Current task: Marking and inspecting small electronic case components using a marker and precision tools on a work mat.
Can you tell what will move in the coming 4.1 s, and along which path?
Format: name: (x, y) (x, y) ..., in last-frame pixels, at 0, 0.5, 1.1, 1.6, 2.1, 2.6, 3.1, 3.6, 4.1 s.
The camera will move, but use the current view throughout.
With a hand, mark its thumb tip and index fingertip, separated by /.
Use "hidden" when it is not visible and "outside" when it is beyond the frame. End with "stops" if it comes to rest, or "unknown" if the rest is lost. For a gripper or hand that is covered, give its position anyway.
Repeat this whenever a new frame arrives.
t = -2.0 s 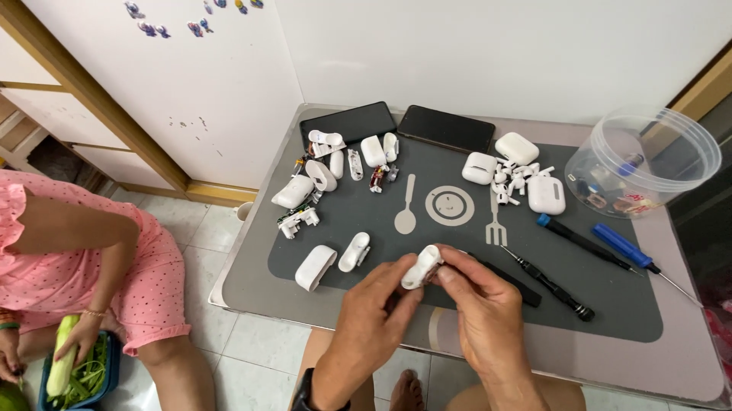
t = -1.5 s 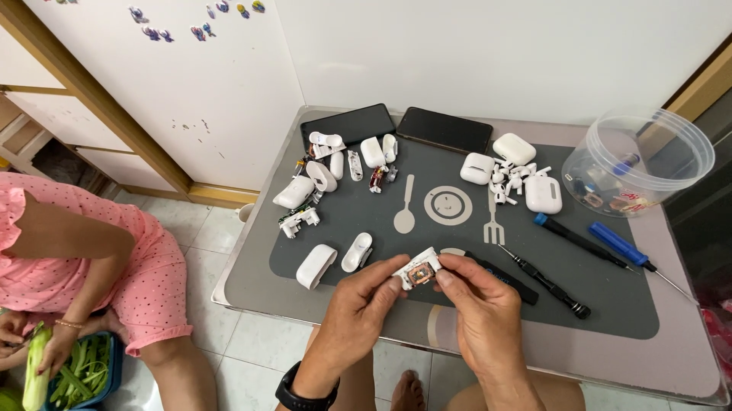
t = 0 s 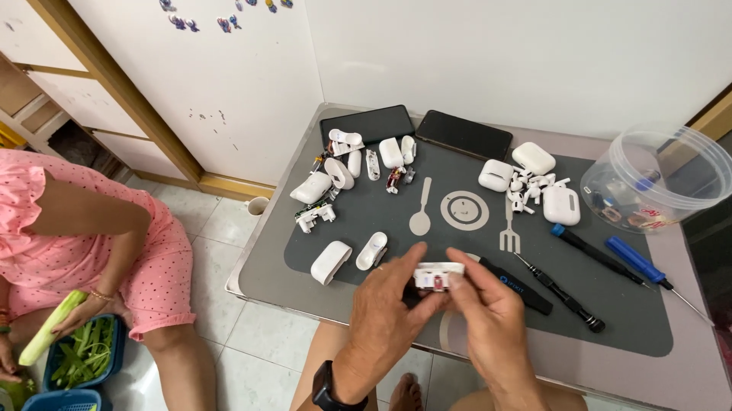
white case inner assembly with circuitry: (438, 276) (436, 277) (428, 279) (430, 278) (432, 282) (437, 288) (442, 292) stops
white oval case lid: (372, 250) (372, 250) (372, 250) (372, 250) (372, 250) (372, 250) (388, 266) (406, 285) (381, 268)
black-handled pry knife: (517, 289) (517, 289) (517, 289) (517, 289) (517, 289) (517, 289) (517, 289) (503, 272) (452, 308)
left hand: (441, 301)/(426, 254) (433, 303)/(425, 263) (407, 284)/(419, 266) (406, 278)/(420, 273) (423, 302)/(426, 274) (427, 307)/(424, 275) (398, 278)/(412, 255) (401, 302)/(424, 279) (379, 250)/(398, 237)
right hand: (454, 285)/(449, 254) (472, 276)/(452, 254) (451, 284)/(446, 262) (450, 286)/(448, 259) (447, 285)/(444, 265) (456, 292)/(460, 275) (611, 322)/(620, 305) (511, 296)/(511, 259) (456, 330)/(459, 295)

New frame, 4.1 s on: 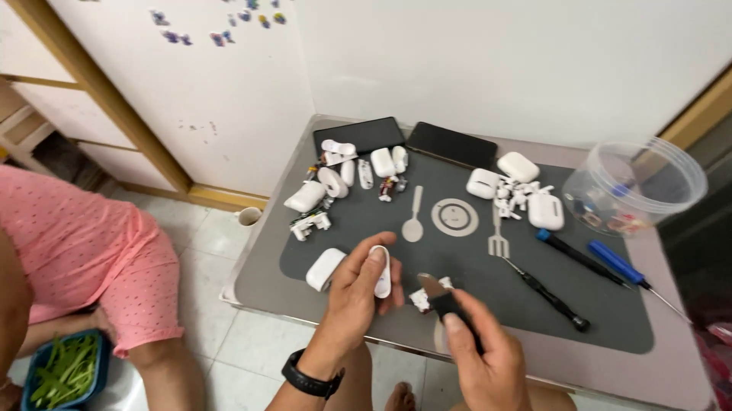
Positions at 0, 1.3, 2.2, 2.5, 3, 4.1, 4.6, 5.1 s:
white oval case lid: (380, 271) (376, 271) (392, 281) (384, 275) (393, 265) (390, 267) (381, 270) (379, 267)
black-handled pry knife: (450, 308) (411, 309) (412, 310) (414, 332) (416, 341) (496, 292) (488, 296) (479, 306)
left hand: (378, 253)/(396, 240) (362, 253)/(389, 245) (384, 254)/(407, 272) (375, 246)/(400, 264) (406, 265)/(411, 250) (352, 254)/(397, 230) (344, 262)/(392, 230) (338, 260)/(386, 230)
right hand: (452, 331)/(454, 297) (412, 327)/(418, 298) (412, 320)/(407, 323) (407, 301)/(396, 325) (404, 297)/(391, 313) (494, 295)/(509, 267) (484, 303)/(492, 275) (463, 298)/(469, 280)

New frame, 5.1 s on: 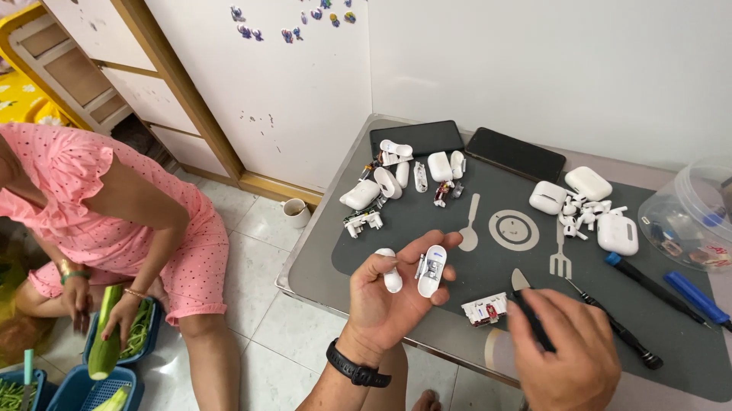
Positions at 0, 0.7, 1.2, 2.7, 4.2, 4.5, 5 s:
white oval case lid: (431, 271) (430, 260) (441, 268) (487, 299) (457, 313) (457, 321) (456, 304)
white contoured lid insert: (389, 271) (394, 281) (395, 280) (419, 276) (414, 300) (412, 298) (412, 312)
small metal hinge: (430, 269) hidden hidden hidden (453, 311) (454, 328) (452, 307)
left hand: (390, 258)/(440, 233) (396, 261)/(443, 235) (401, 287)/(443, 237) (437, 280)/(459, 251) (431, 285)/(467, 290) (436, 291)/(470, 295) (437, 309)/(467, 283)
right hand: (516, 311)/(525, 294) (433, 277)/(438, 259) (451, 285)/(448, 263) (484, 329)/(491, 298) (472, 336)/(480, 316) (472, 334)/(481, 320) (485, 323)/(487, 311)

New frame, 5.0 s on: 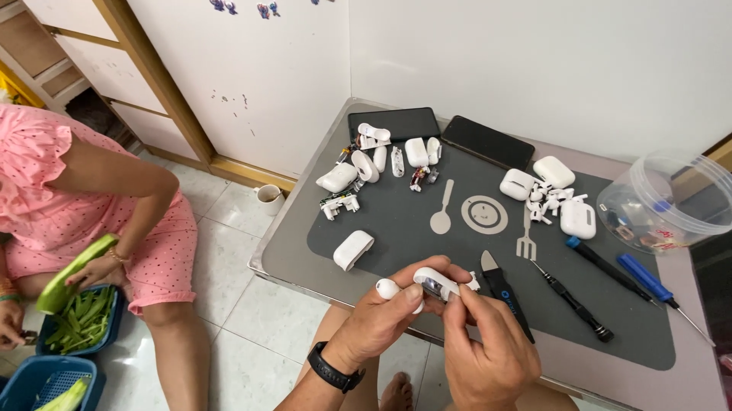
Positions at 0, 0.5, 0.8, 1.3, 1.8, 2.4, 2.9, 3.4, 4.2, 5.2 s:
white oval case lid: (437, 283) (440, 272) (461, 269) (462, 272) (467, 293) (468, 299) (450, 280) (403, 256) stops
white contoured lid insert: (393, 292) (398, 275) (393, 261) (404, 231) stops
small metal hinge: (432, 287) (438, 274) (461, 268) (467, 271) (471, 304) (466, 303) (414, 274) (391, 268) (447, 300) (454, 311)
left hand: (418, 288)/(448, 263) (421, 264)/(449, 251) (406, 253)/(404, 236) (449, 299)/(460, 276) (450, 317)/(466, 309) (449, 321)/(449, 321) (399, 272)/(415, 289) (376, 267)/(389, 275) (452, 323)/(454, 306) (440, 305)/(451, 289)
right hand: (464, 302)/(466, 289) (452, 301)/(461, 281) (480, 293)/(486, 283) (493, 297)/(496, 284) (481, 309)/(483, 284) (479, 304)/(470, 288) (474, 288)/(471, 273) (426, 254)/(426, 235) (460, 317)/(458, 299) (470, 320)/(457, 303)

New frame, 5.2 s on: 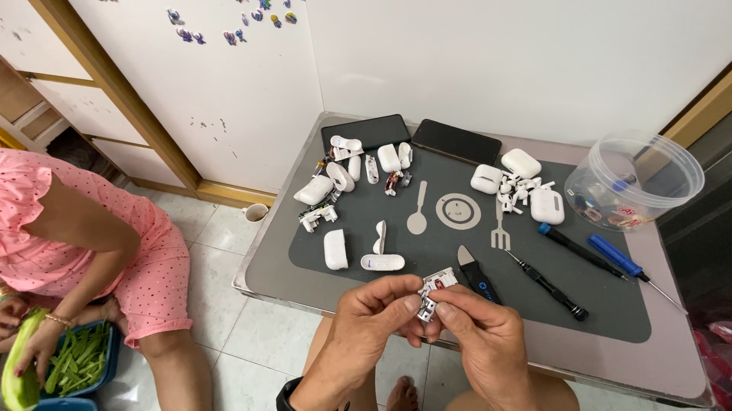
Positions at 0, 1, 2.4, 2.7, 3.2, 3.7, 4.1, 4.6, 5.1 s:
small metal hinge: (427, 306) (399, 295) (391, 277) (395, 271) (391, 275) (384, 284) (388, 276) (391, 280) (399, 275)
black precision screwdriver: (548, 287) (548, 287) (548, 287) (548, 287) (534, 280) (524, 272) (524, 272) (510, 280) (538, 330)
black screwdriver with blue cap: (582, 251) (582, 251) (582, 251) (582, 251) (582, 251) (582, 251) (578, 240) (513, 223) (513, 223)
blue marker: (621, 185) (621, 185) (641, 159) (612, 179) stops
left hand: (412, 302)/(422, 285) (388, 305)/(399, 286) (382, 274)/(396, 263) (384, 277)/(394, 255) (377, 271)/(391, 263) (368, 279)/(384, 273) (371, 275)/(385, 265) (378, 278)/(392, 268) (393, 287)/(397, 259)
right hand: (442, 313)/(429, 298) (626, 236)/(630, 230) (649, 164)/(626, 154) (657, 239)/(653, 220) (544, 289)/(528, 271) (548, 266)/(548, 252) (604, 278)/(602, 256) (534, 265)/(517, 249) (511, 310)/(508, 295)

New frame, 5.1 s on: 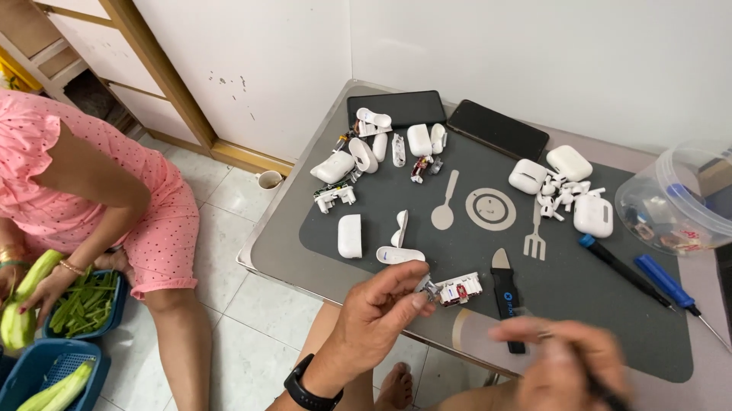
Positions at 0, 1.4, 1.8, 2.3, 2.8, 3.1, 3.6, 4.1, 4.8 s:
small metal hinge: (428, 289) (430, 285) (433, 289) (432, 290) (431, 289) (435, 291) (429, 284) (426, 282) (421, 273)
black precision screwdriver: (589, 379) (499, 319) (501, 329) (502, 317) (498, 323) (500, 319) (489, 322) (492, 320) (486, 316)
left hand: (420, 303)/(428, 269) (426, 308)/(435, 273) (432, 308)/(439, 277) (435, 311)/(435, 284) (429, 310)/(435, 277) (421, 294)/(433, 287) (413, 281)/(426, 275) (417, 299)/(424, 267) (410, 289)/(419, 265)
right hand: (555, 347)/(555, 329) (449, 296)/(455, 280) (448, 301)/(458, 284) (453, 298)/(455, 282) (447, 302)/(449, 286) (449, 296)/(450, 281) (439, 301)/(440, 285) (443, 295)/(444, 280) (449, 293)/(448, 269)

